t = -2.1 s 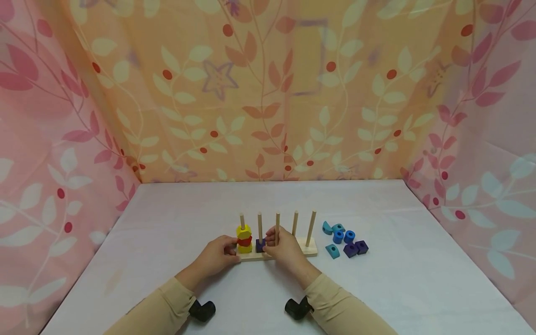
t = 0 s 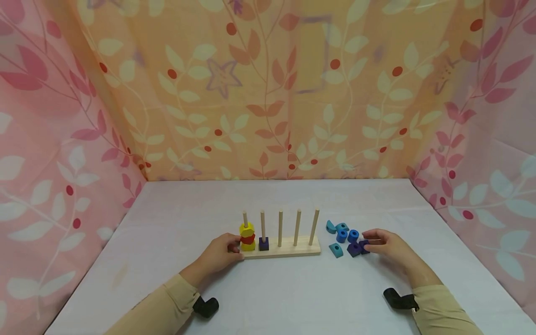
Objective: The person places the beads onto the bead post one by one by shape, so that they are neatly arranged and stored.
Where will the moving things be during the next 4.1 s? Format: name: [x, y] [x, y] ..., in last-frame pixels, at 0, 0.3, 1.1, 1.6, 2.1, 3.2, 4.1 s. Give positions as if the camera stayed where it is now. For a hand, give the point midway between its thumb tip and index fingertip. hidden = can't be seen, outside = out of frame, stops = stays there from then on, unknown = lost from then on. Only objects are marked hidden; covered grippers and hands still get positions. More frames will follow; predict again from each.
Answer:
purple square bead: [364, 247] [363, 246] [363, 222] [336, 190] [292, 189] [262, 206] [263, 221]
right hand: [362, 242] [363, 247] [363, 220] [338, 189] [293, 187] [260, 206] [265, 215]

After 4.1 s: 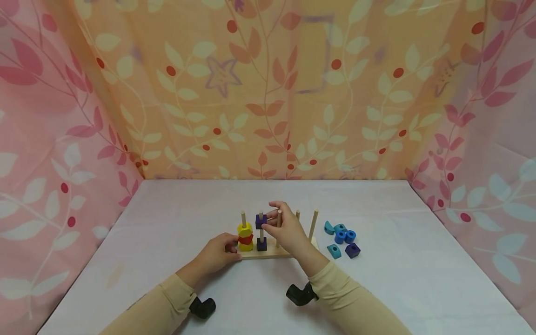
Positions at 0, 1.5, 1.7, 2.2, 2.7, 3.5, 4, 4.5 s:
purple square bead: [261, 221] [261, 238] stops
right hand: [263, 216] [264, 239] [266, 236] [280, 237] [320, 237] [354, 240] [351, 252] [347, 247]

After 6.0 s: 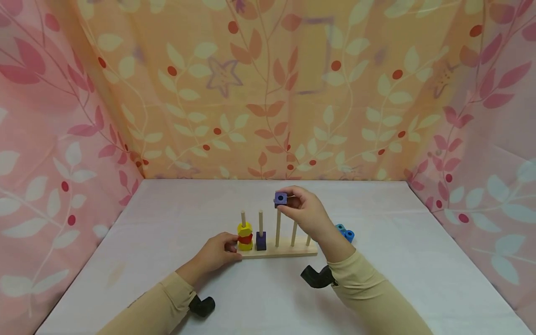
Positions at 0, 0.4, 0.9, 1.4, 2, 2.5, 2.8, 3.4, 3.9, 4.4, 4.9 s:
purple square bead: [281, 199] [266, 204] [261, 209] [261, 216] [261, 219] [261, 228] stops
right hand: [276, 202] [261, 205] [256, 210] [260, 212] [260, 218] [261, 229] [261, 232] [263, 233] [272, 233] [293, 238] [324, 232]

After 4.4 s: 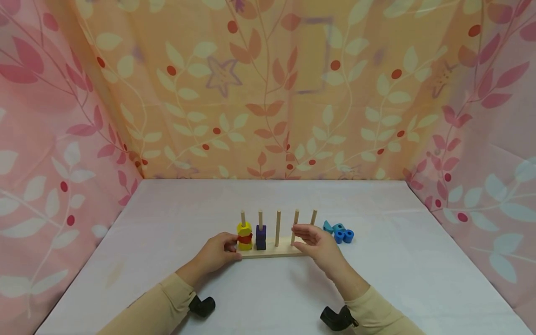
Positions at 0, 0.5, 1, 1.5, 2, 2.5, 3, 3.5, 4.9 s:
blue cylindrical bead: [338, 236] [338, 236] [338, 236] [337, 238] [334, 240] [334, 206] [301, 196] [284, 201] [279, 214]
right hand: [293, 237] [324, 232] [342, 233] [341, 237] [335, 241] [335, 207] [302, 196] [283, 201] [278, 213]

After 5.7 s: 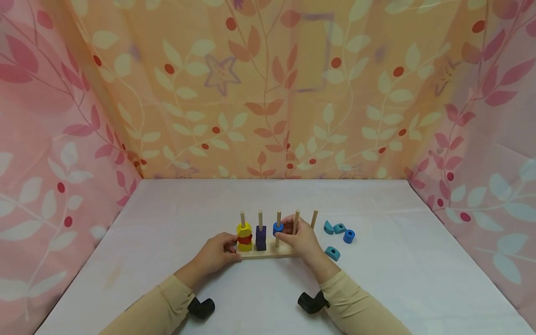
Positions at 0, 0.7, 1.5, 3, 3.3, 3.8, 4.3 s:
blue cylindrical bead: [278, 228] [277, 239] stops
right hand: [277, 230] [277, 240] [279, 240] [347, 224] [351, 228] [348, 240] [347, 240]

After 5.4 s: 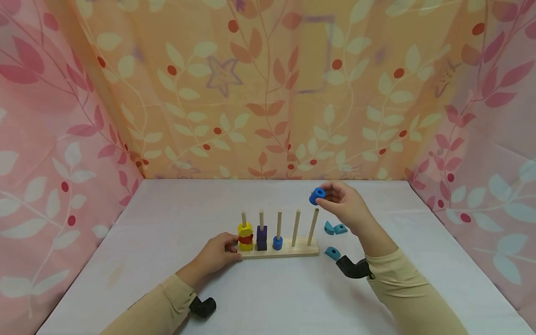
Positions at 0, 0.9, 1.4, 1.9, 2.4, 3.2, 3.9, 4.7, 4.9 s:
blue cylindrical bead: [317, 195] [283, 206] [280, 212] [280, 220] [279, 230] [278, 235] stops
right hand: [316, 196] [280, 206] [279, 209] [279, 218] [279, 230] [279, 235] [296, 234] [334, 245] [334, 251]

